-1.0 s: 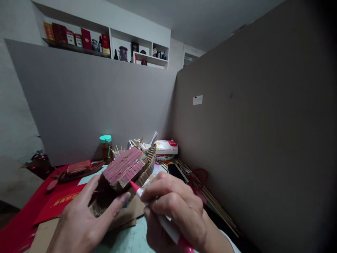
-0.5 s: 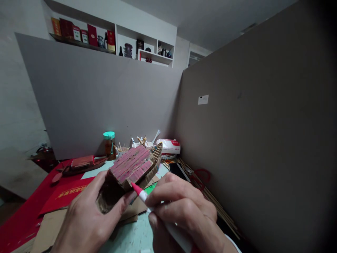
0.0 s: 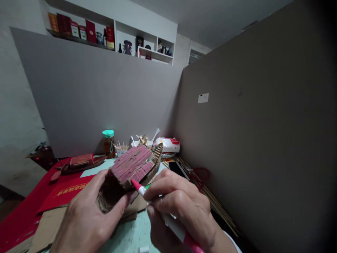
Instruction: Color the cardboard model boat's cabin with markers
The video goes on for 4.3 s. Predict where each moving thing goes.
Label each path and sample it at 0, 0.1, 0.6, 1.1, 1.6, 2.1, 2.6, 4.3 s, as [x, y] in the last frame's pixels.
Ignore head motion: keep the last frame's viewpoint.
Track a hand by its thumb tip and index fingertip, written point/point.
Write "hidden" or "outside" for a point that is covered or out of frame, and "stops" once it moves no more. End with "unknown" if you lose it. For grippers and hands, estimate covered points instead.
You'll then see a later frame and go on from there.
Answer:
cardboard model boat with pink roof: [131, 174] [131, 174] [132, 175] [128, 172] [131, 175] [131, 174] [131, 174] [121, 216]
pink and white marker: [167, 218] [168, 223] [169, 219] [169, 225] [170, 220] [176, 212] [173, 216] [204, 186]
left hand: [123, 187]/[122, 173] [123, 186]/[122, 173] [125, 186]/[123, 175] [126, 181]/[123, 174] [124, 185]/[124, 174] [124, 186]/[123, 173] [125, 185]/[121, 175] [109, 230]/[107, 206]
right hand: [147, 205]/[148, 225] [151, 202]/[150, 222] [152, 204]/[149, 226] [153, 201]/[155, 232] [153, 205]/[149, 224] [156, 192]/[154, 212] [162, 190]/[157, 206] [186, 177]/[192, 184]

